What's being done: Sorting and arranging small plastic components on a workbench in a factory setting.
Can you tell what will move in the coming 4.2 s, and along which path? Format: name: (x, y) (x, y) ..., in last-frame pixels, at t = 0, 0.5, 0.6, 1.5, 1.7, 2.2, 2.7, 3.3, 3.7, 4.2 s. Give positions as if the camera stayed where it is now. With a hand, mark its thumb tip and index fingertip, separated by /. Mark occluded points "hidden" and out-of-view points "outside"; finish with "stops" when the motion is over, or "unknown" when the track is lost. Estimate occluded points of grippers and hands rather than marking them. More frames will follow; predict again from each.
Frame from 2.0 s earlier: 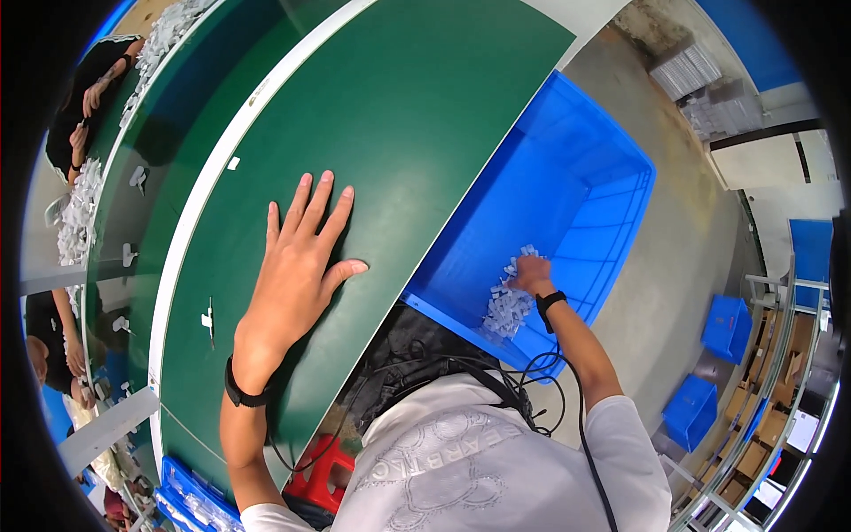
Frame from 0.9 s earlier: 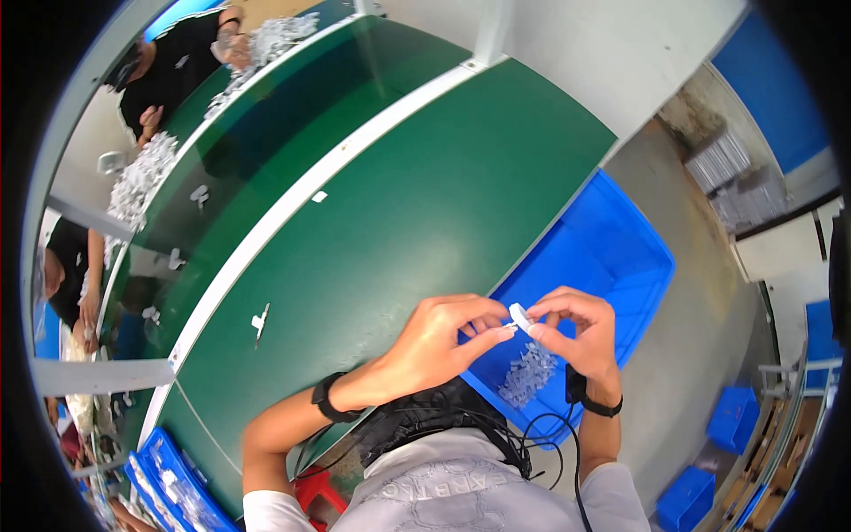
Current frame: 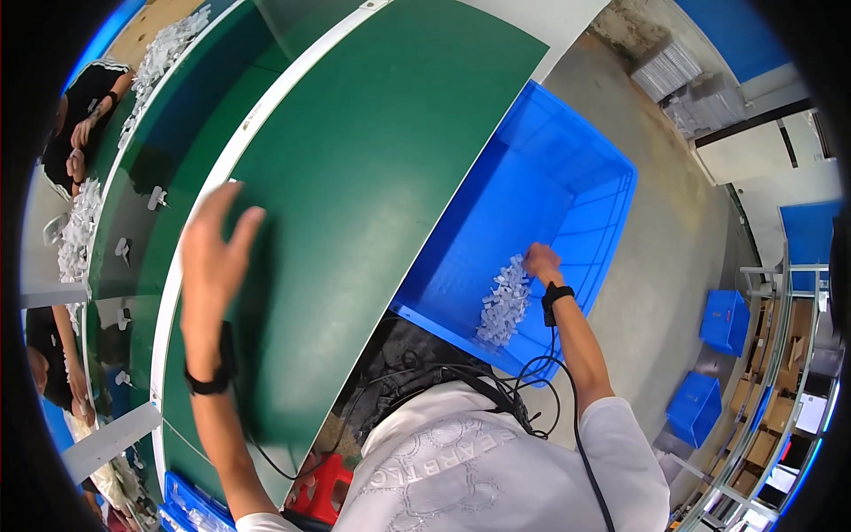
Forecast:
white T-shaped plastic component: hidden hidden hidden (472, 275) (389, 216) (154, 189) (123, 321) stops
white T-shaped plastic component: hidden hidden hidden hidden hidden hidden hidden hidden (495, 239) (388, 209)
left hand: (255, 209)/(234, 183) (326, 272)/(308, 218) unknown
right hand: (526, 256)/(531, 254) (514, 297)/(520, 280) (518, 304)/(519, 286) (475, 255)/(466, 251) (496, 231)/(483, 220) (525, 267)/(527, 263) (507, 294)/(506, 289) (521, 285)/(526, 275) (508, 252)/(508, 248) (498, 266)/(493, 248)

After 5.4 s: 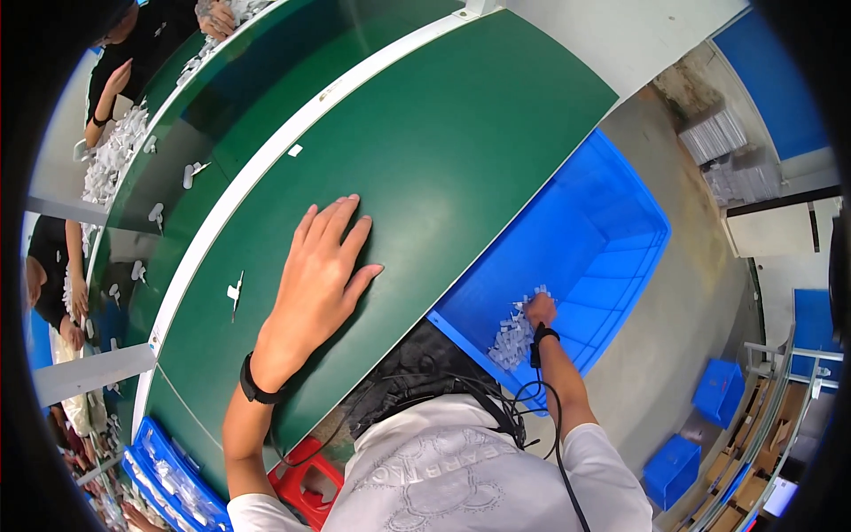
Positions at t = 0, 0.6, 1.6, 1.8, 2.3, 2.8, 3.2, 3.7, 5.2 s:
white T-shaped plastic component: hidden (517, 279) (190, 152) (118, 278) stops
white T-shaped plastic component: hidden hidden hidden hidden (523, 292) (459, 380) (347, 385) (161, 172) (121, 257)
left hand: (367, 267)/(363, 219) (492, 306)/(488, 287) (200, 169)/(193, 175) (192, 186)/(182, 183) (322, 211)/(308, 184) (519, 285)/(501, 277) (440, 243)/(449, 251) (221, 164)/(208, 165) (448, 310)/(447, 265)
right hand: (525, 300)/(532, 299) (527, 287)/(532, 280) (526, 309)/(529, 305) (523, 310)/(524, 306) (533, 288)/(533, 285) (529, 269)/(533, 252) (516, 269)/(516, 247) (559, 274)/(560, 262) (548, 269)/(548, 261)

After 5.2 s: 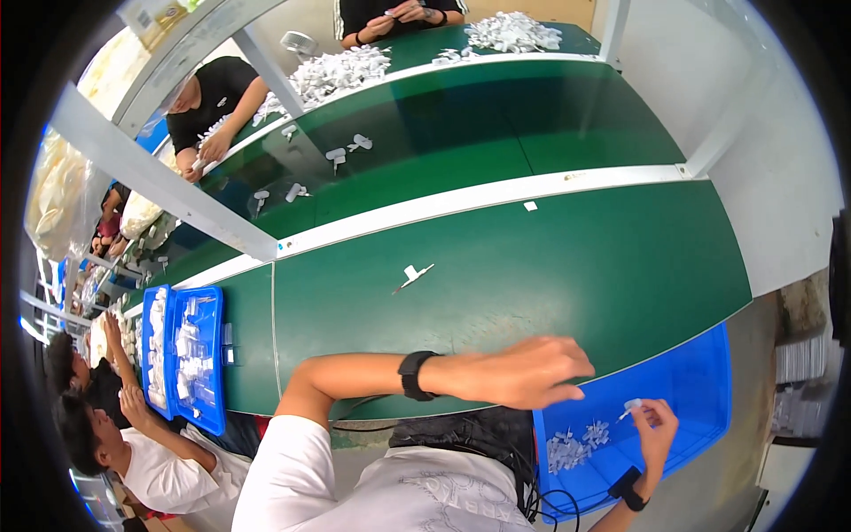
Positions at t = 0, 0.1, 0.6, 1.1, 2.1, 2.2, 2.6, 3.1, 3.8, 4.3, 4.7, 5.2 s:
white T-shaped plastic component: (633, 406) (646, 403) (605, 352) (414, 128) (417, 154) stops
white T-shaped plastic component: hidden hidden hidden hidden hidden hidden hidden (630, 404) (583, 189) (451, 143) (519, 186) (519, 186)
left hand: (573, 398)/(590, 366) (596, 409)/(604, 388) (599, 359)/(600, 367) (463, 144)/(442, 146) unknown
right hand: (633, 413)/(637, 406) (642, 411)/(650, 398) (637, 400)/(649, 384) (637, 421)/(637, 414) (560, 436)/(573, 435) (558, 447)/(572, 444) (568, 452)/(576, 454) (622, 417)/(617, 420) (632, 409)/(629, 403) (566, 447)/(571, 441) (564, 449)/(572, 446) (635, 412)/(645, 400)

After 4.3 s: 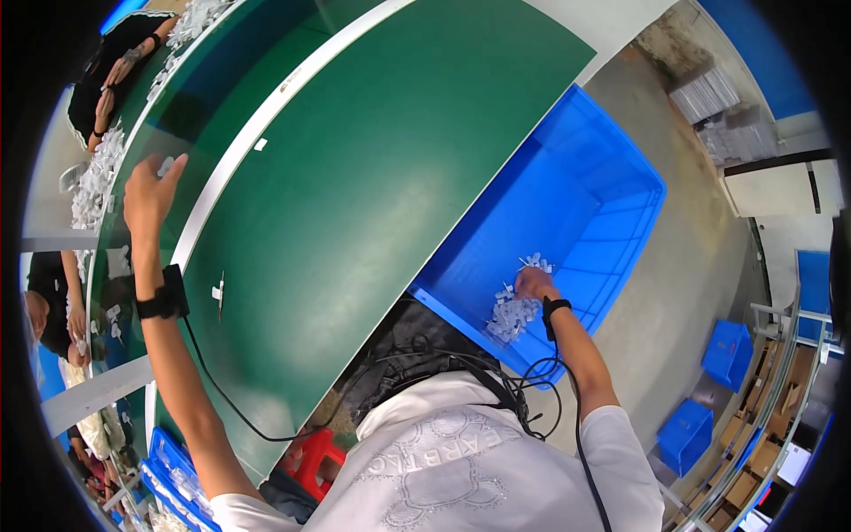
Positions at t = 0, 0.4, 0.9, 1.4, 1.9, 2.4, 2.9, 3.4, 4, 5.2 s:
white T-shaped plastic component: (165, 166) (140, 194) stops
white T-shaped plastic component: hidden hidden (514, 230) (281, 144) (163, 172) (127, 314) stops
white T-shaped plastic component: hidden hidden hidden hidden hidden hidden (471, 261) (416, 287) (170, 184) (127, 274)
left hand: (180, 159)/(157, 163) (258, 175)/(241, 153) (441, 272)/(435, 249) (264, 159)/(270, 162) (165, 185)/(152, 195) (275, 186)/(273, 163) (448, 286)/(455, 252) (404, 284)/(412, 270) (172, 181)/(161, 202) (471, 268)/(466, 229)
right hand: (518, 298)/(519, 290) (519, 300)/(525, 292) (524, 244)/(525, 226) (533, 236)/(539, 224) (511, 286)/(515, 282) (522, 274)/(518, 273) (491, 267)/(501, 257) (480, 307)/(495, 267) (509, 292)/(505, 283) (550, 227)/(554, 217)

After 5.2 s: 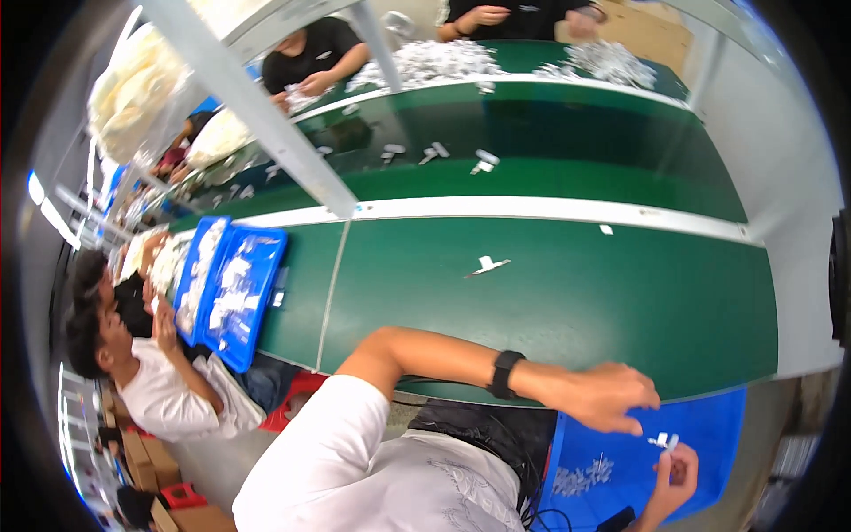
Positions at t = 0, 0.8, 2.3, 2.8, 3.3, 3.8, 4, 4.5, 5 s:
white T-shaped plastic component: (668, 442) (655, 232) (492, 138) stops
white T-shaped plastic component: hidden hidden hidden hidden (630, 449) (662, 445) (662, 430) (559, 137) (527, 156)
left hand: (635, 432)/(652, 410) (649, 251)/(645, 256) (593, 384)/(636, 358) (594, 384)/(630, 354) (611, 403)/(635, 377) (638, 443)/(632, 438) (634, 430)/(627, 428) (554, 141)/(544, 152) (598, 346)/(622, 321)

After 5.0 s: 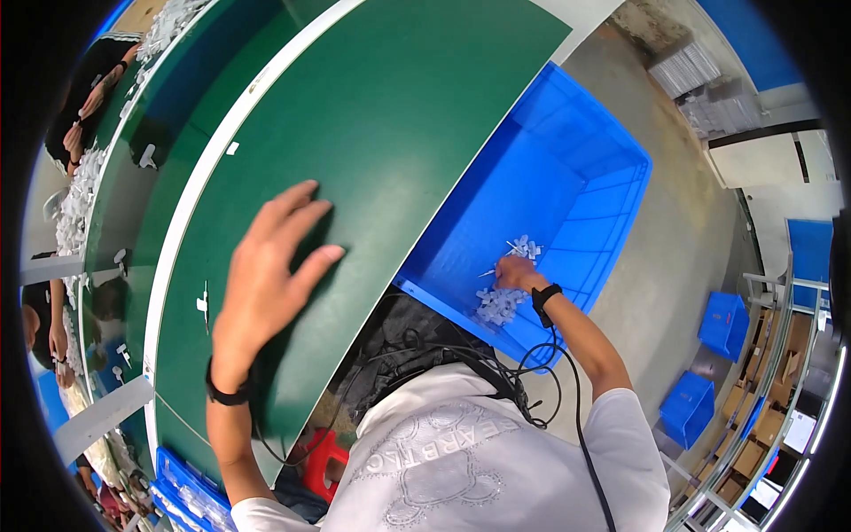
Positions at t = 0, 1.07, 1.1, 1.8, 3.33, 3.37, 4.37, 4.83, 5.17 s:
white T-shaped plastic component: hidden (510, 262) (503, 267) (176, 124) (153, 182) stops
white T-shaped plastic component: hidden hidden hidden hidden (493, 269) (493, 264) (236, 127) (137, 160) (137, 160)
white T-shaped plastic component: hidden hidden hidden hidden hidden hidden (517, 235) (513, 235) (466, 272)
left hand: (325, 245)/(314, 199) (459, 284)/(463, 250) (463, 284)/(467, 253) (187, 118)/(185, 122) (383, 267)/(381, 205) (383, 268)/(382, 207) (257, 117)/(265, 111) (276, 140)/(267, 118) (424, 276)/(426, 268)
right hand: (499, 286)/(499, 278) (514, 239)/(509, 231) (508, 243)/(503, 236) (537, 227)/(530, 229) (493, 264)/(497, 266) (494, 258)/(497, 262) (531, 215)/(522, 226) (527, 217)/(520, 223) (476, 248)/(471, 245)

